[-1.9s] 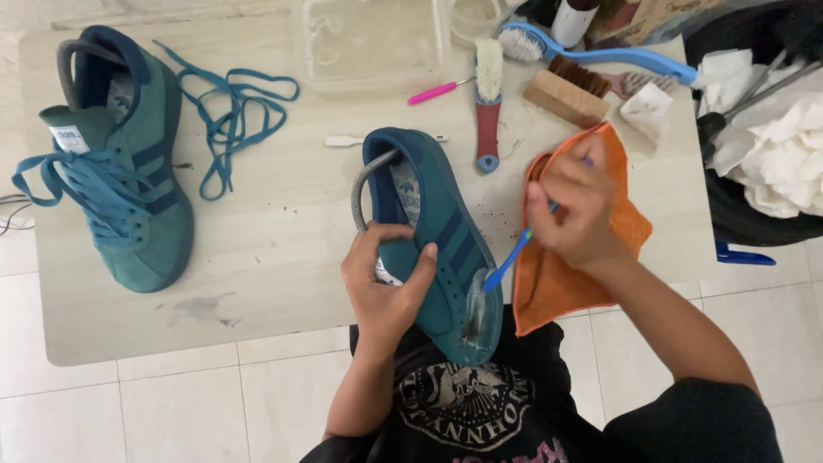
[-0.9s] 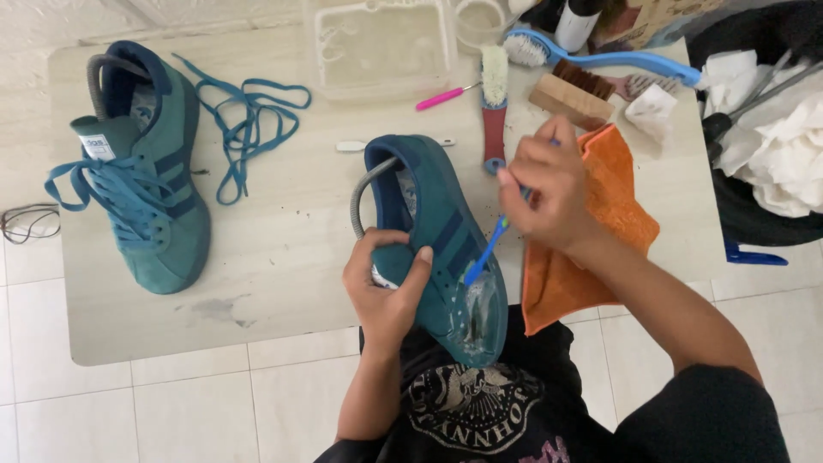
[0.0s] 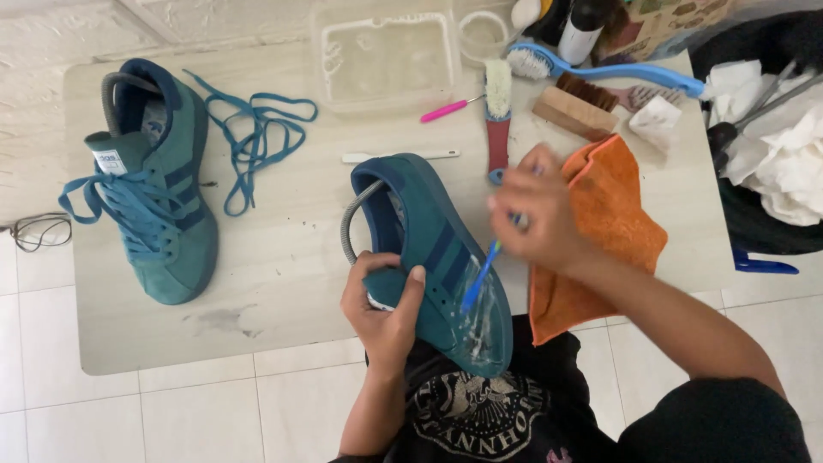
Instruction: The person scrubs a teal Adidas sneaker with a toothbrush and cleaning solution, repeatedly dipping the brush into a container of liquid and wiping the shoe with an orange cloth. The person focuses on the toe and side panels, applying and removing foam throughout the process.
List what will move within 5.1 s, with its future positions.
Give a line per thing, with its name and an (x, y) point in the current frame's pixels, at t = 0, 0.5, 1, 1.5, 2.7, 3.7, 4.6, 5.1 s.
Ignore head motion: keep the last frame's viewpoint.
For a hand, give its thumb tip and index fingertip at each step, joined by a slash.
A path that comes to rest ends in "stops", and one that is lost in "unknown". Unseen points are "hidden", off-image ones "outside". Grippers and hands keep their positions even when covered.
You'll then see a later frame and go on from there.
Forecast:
blue toothbrush: (494, 252) (492, 257) (478, 258) (474, 254) (501, 248) (536, 261) (493, 280) (491, 251)
right hand: (488, 199)/(510, 223) (481, 206)/(505, 226) (466, 205)/(489, 231) (466, 199)/(491, 224) (503, 193)/(524, 216) (541, 205)/(563, 228) (481, 230)/(503, 248) (489, 193)/(514, 223)

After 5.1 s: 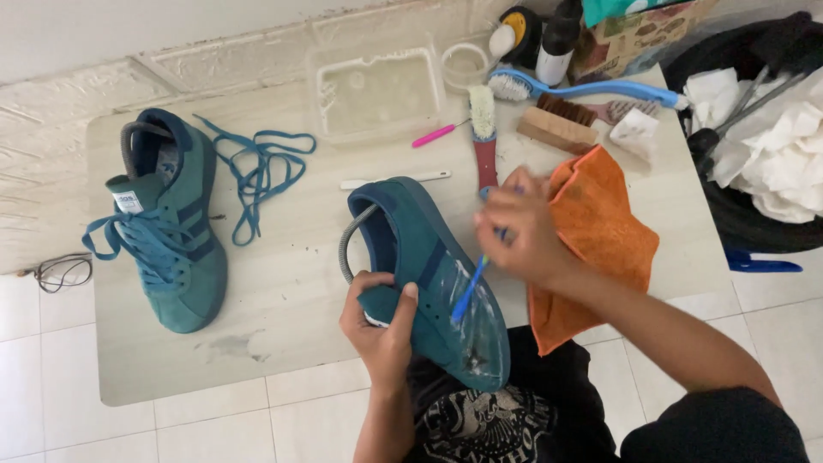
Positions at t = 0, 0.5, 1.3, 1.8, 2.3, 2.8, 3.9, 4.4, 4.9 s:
unlaced teal sneaker: (431, 282) (433, 284) (423, 296) (416, 292) (424, 296) (434, 295) (420, 286) (435, 291) (428, 287)
blue toothbrush: (482, 266) (475, 236) (605, 233) (459, 331) (435, 296) (482, 231) (441, 352) (505, 462) (460, 382)
orange cloth: (590, 246) (590, 246) (563, 274) (459, 296) (457, 282) (508, 280) (469, 302) (502, 385) (483, 314)
left hand: (409, 282)/(397, 291) (412, 284)/(402, 291) (395, 291)/(383, 297) (408, 281)/(394, 285) (421, 276)/(405, 280) (410, 279)/(398, 282) (410, 283)/(402, 288) (416, 284)/(407, 295) (418, 281)/(409, 288)
right hand: (476, 212)/(502, 239) (475, 189)/(495, 217) (575, 250)/(578, 234) (466, 344)/(435, 291) (458, 315)/(427, 273) (499, 271)/(465, 226) (464, 349)/(442, 292) (515, 441)/(485, 393) (499, 363)/(462, 318)

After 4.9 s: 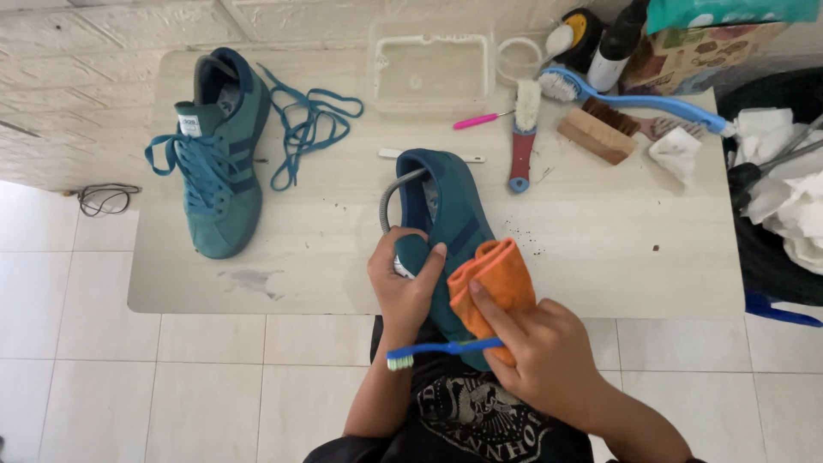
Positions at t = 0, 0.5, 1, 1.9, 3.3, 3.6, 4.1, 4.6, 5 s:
unlaced teal sneaker: (447, 251) (451, 261) (439, 270) (464, 264) (470, 279) stops
blue toothbrush: (460, 346) (566, 429) (576, 222) (497, 73) (497, 180) (489, 180) (470, 187) (472, 187) (487, 170)
orange cloth: (494, 291) (533, 373) (559, 288) stops
left hand: (439, 244)/(430, 249) (427, 247)/(417, 254) (392, 250)/(402, 248) (445, 216)/(438, 210) (431, 241)/(431, 266) (434, 245)/(416, 278) (433, 244)/(416, 278) (431, 247)/(419, 279) (436, 247)/(431, 275)
right hand: (500, 338)/(474, 286) (554, 414)/(523, 367) (605, 236)/(598, 194) (510, 74)/(496, 65) (502, 131)/(514, 153) (492, 137)/(497, 156) (470, 146)/(480, 162) (469, 149)/(481, 165) (484, 135)/(493, 152)

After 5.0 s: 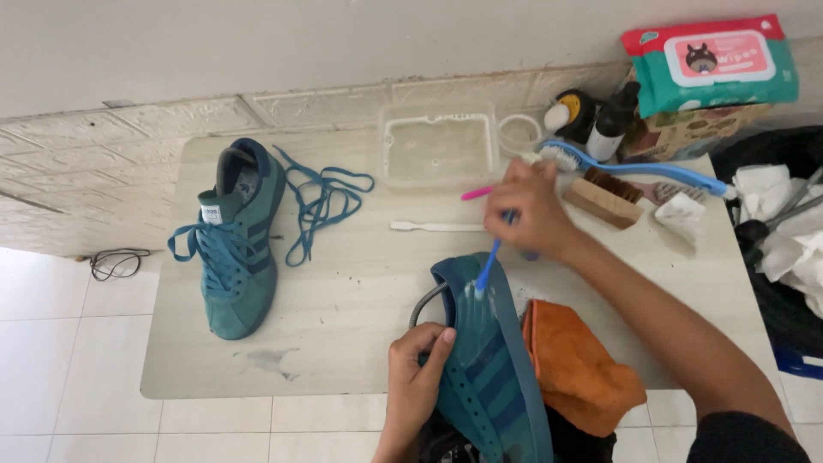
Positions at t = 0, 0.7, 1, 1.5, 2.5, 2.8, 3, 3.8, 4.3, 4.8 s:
blue toothbrush: (496, 246) (461, 333) (466, 311) (497, 274) (495, 235) (482, 254) (497, 239) (479, 304) (479, 318) (522, 303)
left hand: (451, 327)/(447, 357) (441, 324)/(431, 358) (444, 326)/(431, 362) (443, 321)/(430, 358) (444, 324)/(438, 357) (443, 327)/(437, 361) (443, 327)/(438, 359) (445, 327)/(449, 354) (449, 327)/(453, 357) (450, 328)/(458, 353)
right hand: (491, 213)/(500, 229) (443, 285)/(468, 298) (453, 262)/(477, 279) (496, 231)/(504, 251) (497, 197)/(512, 220) (486, 214)/(490, 231) (500, 200)/(515, 220) (471, 256)/(497, 277) (469, 269)/(497, 289) (521, 255)/(538, 280)

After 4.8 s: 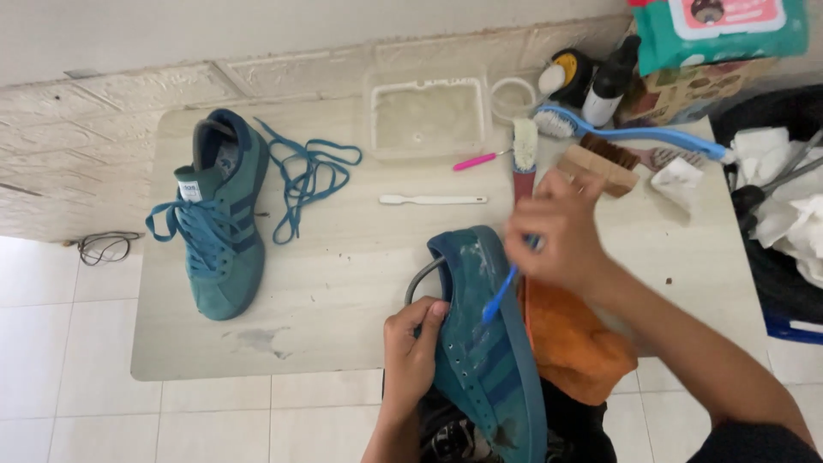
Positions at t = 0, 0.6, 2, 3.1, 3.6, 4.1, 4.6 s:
unlaced teal sneaker: (486, 341) (486, 339) (487, 370) (488, 371) (483, 349) (464, 368) (454, 356)
blue toothbrush: (513, 274) (513, 311) (532, 232) (513, 313) (479, 448) (502, 350) (617, 279)
orange cloth: (575, 340) (575, 340) (526, 288) (520, 316) (478, 371) (501, 319) (598, 307)
left hand: (440, 301)/(449, 326) (440, 300)/(447, 326) (467, 298)/(470, 308) (442, 290)/(437, 275) (427, 291)/(428, 279) (456, 306)/(441, 316) (445, 298)/(432, 318)
right hand: (512, 225)/(530, 249) (502, 261)/(526, 282) (511, 256)/(507, 206) (522, 326)/(500, 277) (512, 418)/(462, 362) (526, 343)/(474, 307) (616, 298)/(589, 258)

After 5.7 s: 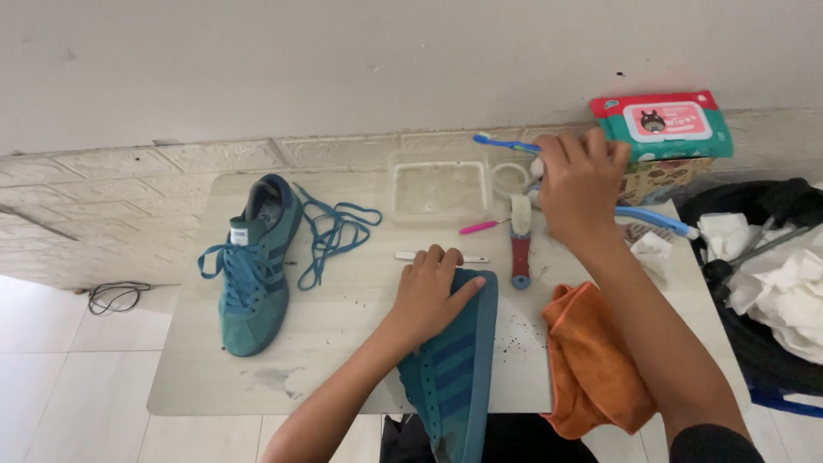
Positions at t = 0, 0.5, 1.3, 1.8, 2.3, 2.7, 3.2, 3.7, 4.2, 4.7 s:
unlaced teal sneaker: (454, 367) (451, 354) (453, 354) (455, 359) (455, 354) (454, 353) (452, 351) (453, 349) (454, 352) (454, 356)
blue toothbrush: (525, 147) (526, 167) (555, 180) (513, 269) (506, 259) (496, 303) (503, 315) (497, 293) (497, 324) (487, 356)
left hand: (482, 281)/(459, 267) (488, 267)/(474, 275) (441, 276)/(479, 265) (468, 290)/(483, 267) (466, 287)/(481, 267) (465, 285)/(477, 267) (465, 287)/(479, 265) (467, 287)/(481, 266) (465, 286)/(479, 264) (445, 291)/(479, 270)
right hand: (551, 156)/(539, 146) (550, 156)/(544, 167) (580, 191)/(578, 185) (503, 238)/(528, 249) (503, 225)/(525, 239) (487, 273)/(505, 282) (490, 283)/(511, 294) (489, 263)/(504, 274) (484, 291)/(506, 302) (477, 317)/(498, 325)

